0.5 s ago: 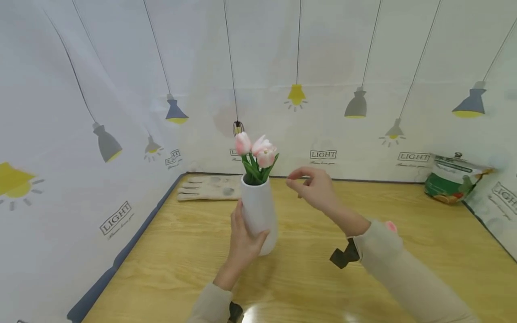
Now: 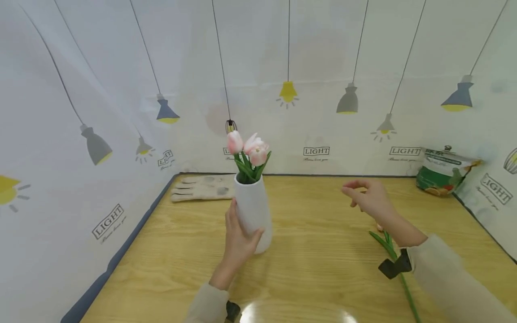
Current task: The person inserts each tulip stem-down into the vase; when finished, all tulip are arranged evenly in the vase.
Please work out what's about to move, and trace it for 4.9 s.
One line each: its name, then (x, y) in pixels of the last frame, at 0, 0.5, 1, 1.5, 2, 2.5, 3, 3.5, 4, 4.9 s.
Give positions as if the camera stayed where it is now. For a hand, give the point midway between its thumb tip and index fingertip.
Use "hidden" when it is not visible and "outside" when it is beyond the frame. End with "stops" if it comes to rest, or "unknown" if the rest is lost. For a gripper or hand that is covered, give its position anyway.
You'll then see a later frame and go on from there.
pink tulip with green stem: (393, 252) (393, 252) (393, 252) (393, 252) (391, 252) (382, 257) (390, 230) (394, 186) (385, 174) (346, 131)
right hand: (338, 186) (364, 204) (385, 232) (391, 247) (384, 248) (377, 255) (384, 229) (390, 189) (381, 175) (346, 133)

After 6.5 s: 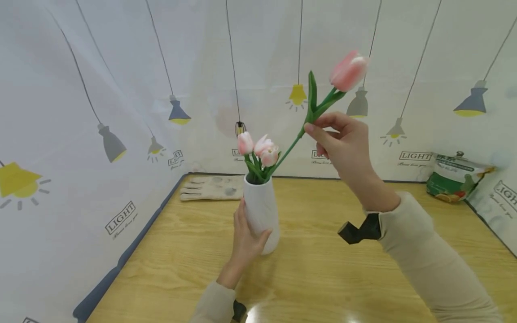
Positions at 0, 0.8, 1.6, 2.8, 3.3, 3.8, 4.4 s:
pink tulip with green stem: (308, 123) (279, 160) (266, 168) (264, 172) (263, 170) (257, 176) (254, 172)
right hand: (307, 130) (277, 166) (265, 177) (263, 180) (263, 179) (261, 182) (259, 185)

